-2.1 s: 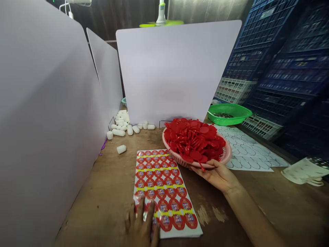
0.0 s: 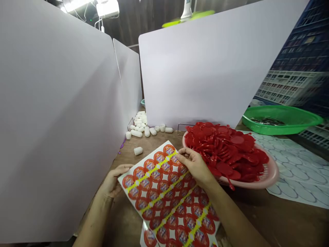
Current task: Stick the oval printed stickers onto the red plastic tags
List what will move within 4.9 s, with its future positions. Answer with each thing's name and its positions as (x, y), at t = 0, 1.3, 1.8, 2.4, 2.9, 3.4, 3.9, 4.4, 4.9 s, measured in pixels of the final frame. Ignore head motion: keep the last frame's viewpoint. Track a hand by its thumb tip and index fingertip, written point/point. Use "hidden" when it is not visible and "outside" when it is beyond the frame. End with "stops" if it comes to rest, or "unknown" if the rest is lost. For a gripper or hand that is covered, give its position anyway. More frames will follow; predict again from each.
sheet of red oval stickers: (169, 199) (170, 192) (170, 216) (177, 226) (178, 226) (178, 228) (179, 225) (179, 224) (183, 219)
right hand: (174, 154)/(177, 156) (197, 213)/(197, 199) (239, 246)/(231, 230) (205, 193)/(205, 192) (199, 187)/(194, 187) (200, 190)/(190, 188) (199, 189)/(192, 188) (201, 188)/(192, 186) (237, 190)/(245, 175)

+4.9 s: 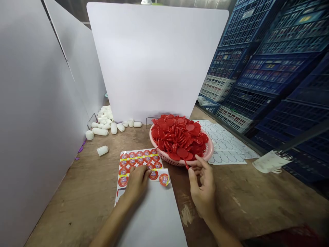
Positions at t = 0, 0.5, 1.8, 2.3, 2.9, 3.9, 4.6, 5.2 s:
red plastic tag: hidden hidden (182, 153) (183, 153) (136, 184) (141, 176) (144, 181) (140, 173)
oval printed sticker: (164, 180) (166, 181) (190, 173) (200, 154) (150, 164) (154, 165) stops
left hand: (150, 170)/(149, 176) (150, 172)/(150, 178) (153, 176)/(153, 179) (153, 184)/(159, 181) (131, 173)/(138, 176) (140, 171)/(139, 171) (145, 174)/(144, 178) (139, 169)/(137, 167)
right hand: (191, 172)/(196, 158) (167, 183)/(167, 179) (197, 182)/(197, 180) (191, 165)/(186, 159) (142, 173)/(142, 176) (145, 166)/(148, 163) (148, 177)/(151, 176) (153, 167)/(156, 165)

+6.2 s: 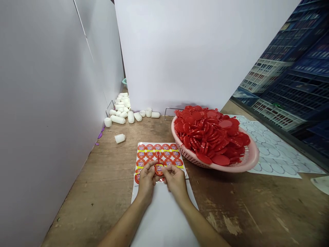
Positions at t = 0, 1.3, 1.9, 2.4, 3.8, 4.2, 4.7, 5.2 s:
sheet of red oval stickers: (164, 214) (164, 214) (164, 214) (164, 214) (164, 214) (163, 211) (167, 214) (170, 210)
red plastic tag: (159, 169) (159, 169) (160, 169) (159, 170) (160, 175) (125, 164) (121, 169) (121, 169)
oval printed sticker: (160, 169) (159, 169) (160, 170) (159, 171) (160, 175) (125, 164) (121, 169) (121, 169)
left hand: (158, 165)/(157, 162) (157, 165)/(157, 161) (160, 166)/(158, 161) (160, 165)/(158, 162) (165, 170)/(164, 171) (132, 158)/(130, 156) (163, 173)/(168, 173) (161, 170)/(165, 173)
right hand: (161, 166)/(163, 172) (162, 166)/(163, 172) (163, 166)/(164, 172) (161, 166)/(167, 174) (161, 167)/(165, 172) (175, 174)/(169, 172) (173, 172)/(169, 174) (176, 179)/(169, 178)

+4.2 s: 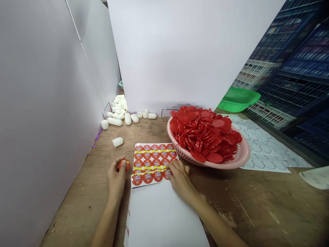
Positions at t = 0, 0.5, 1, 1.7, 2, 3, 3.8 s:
sheet of red oval stickers: (162, 211) (165, 216) (169, 211) (169, 210) (163, 215) stops
red plastic tag: (123, 165) (119, 172) stops
red plastic tag: hidden hidden hidden hidden (219, 157) (151, 170) (156, 172)
oval printed sticker: (123, 165) (119, 172) stops
oval printed sticker: hidden (170, 178) (169, 177) (209, 142) (254, 140) (165, 167) (156, 172)
left hand: (130, 160)/(128, 157) (161, 173)/(166, 173) (159, 171)/(163, 174) (159, 176)/(166, 173) (163, 183)/(166, 180) (150, 167)/(148, 167) (155, 170)/(154, 164)
right hand: (172, 174)/(167, 173) (171, 173)/(167, 175) (173, 179)/(167, 178) (199, 161)/(213, 146) (224, 154)/(257, 143) (169, 170)/(164, 168) (160, 169)/(164, 154)

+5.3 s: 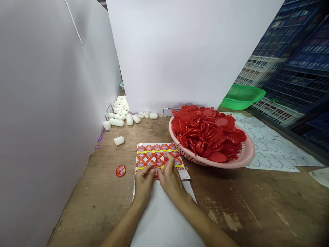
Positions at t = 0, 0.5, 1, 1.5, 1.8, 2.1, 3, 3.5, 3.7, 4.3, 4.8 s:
red plastic tag: (156, 172) (157, 174) (158, 177) (158, 179) (146, 171) (120, 173) stops
red plastic tag: (169, 158) (169, 158) (169, 158) (169, 158) (169, 158) (169, 158) (150, 168) (150, 170) (150, 170) (154, 172) (156, 173)
oval printed sticker: (156, 172) (157, 174) (158, 177) (158, 179) (146, 171) (120, 173) stops
oval printed sticker: hidden hidden hidden hidden hidden hidden (164, 175) (165, 176) (164, 177) (166, 145) (162, 157)
left hand: (157, 169)/(155, 165) (158, 169)/(157, 166) (160, 170)/(155, 166) (161, 172)/(149, 170) (146, 165)/(146, 163) (138, 170)/(143, 162) (150, 167)/(150, 166) (151, 168)/(151, 167) (151, 168)/(150, 167) (152, 168)/(152, 164) (155, 168)/(154, 165)
right hand: (162, 168)/(164, 155) (160, 171)/(157, 165) (160, 171)/(156, 168) (158, 172)/(159, 173) (167, 168)/(165, 165) (172, 167)/(167, 152) (170, 171)/(165, 168) (169, 173)/(165, 173) (168, 172)/(164, 176) (159, 171)/(166, 151) (162, 164)/(161, 157)

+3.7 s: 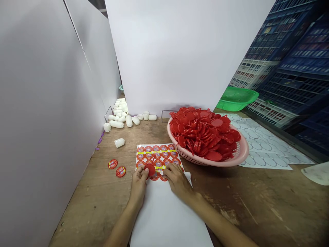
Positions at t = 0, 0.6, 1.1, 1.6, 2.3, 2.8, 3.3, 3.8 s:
red plastic tag: (150, 170) (153, 172) (156, 173) (156, 175) (157, 174) (156, 174) (157, 174) (157, 178)
oval printed sticker: (163, 176) (165, 145) (161, 157) (156, 175) (157, 174) (156, 174) (157, 174) (157, 178)
left hand: (150, 168)/(150, 167) (151, 168)/(152, 164) (154, 168)/(153, 165) (155, 169)/(155, 166) (154, 169)/(156, 168) (157, 170)/(156, 168) (157, 170)/(155, 167) (160, 172)/(158, 173)
right hand: (167, 172)/(164, 176) (159, 171)/(165, 151) (161, 164)/(160, 157) (161, 171)/(161, 159) (162, 171)/(163, 160) (162, 170)/(162, 160) (158, 170)/(158, 167) (158, 171)/(157, 170)

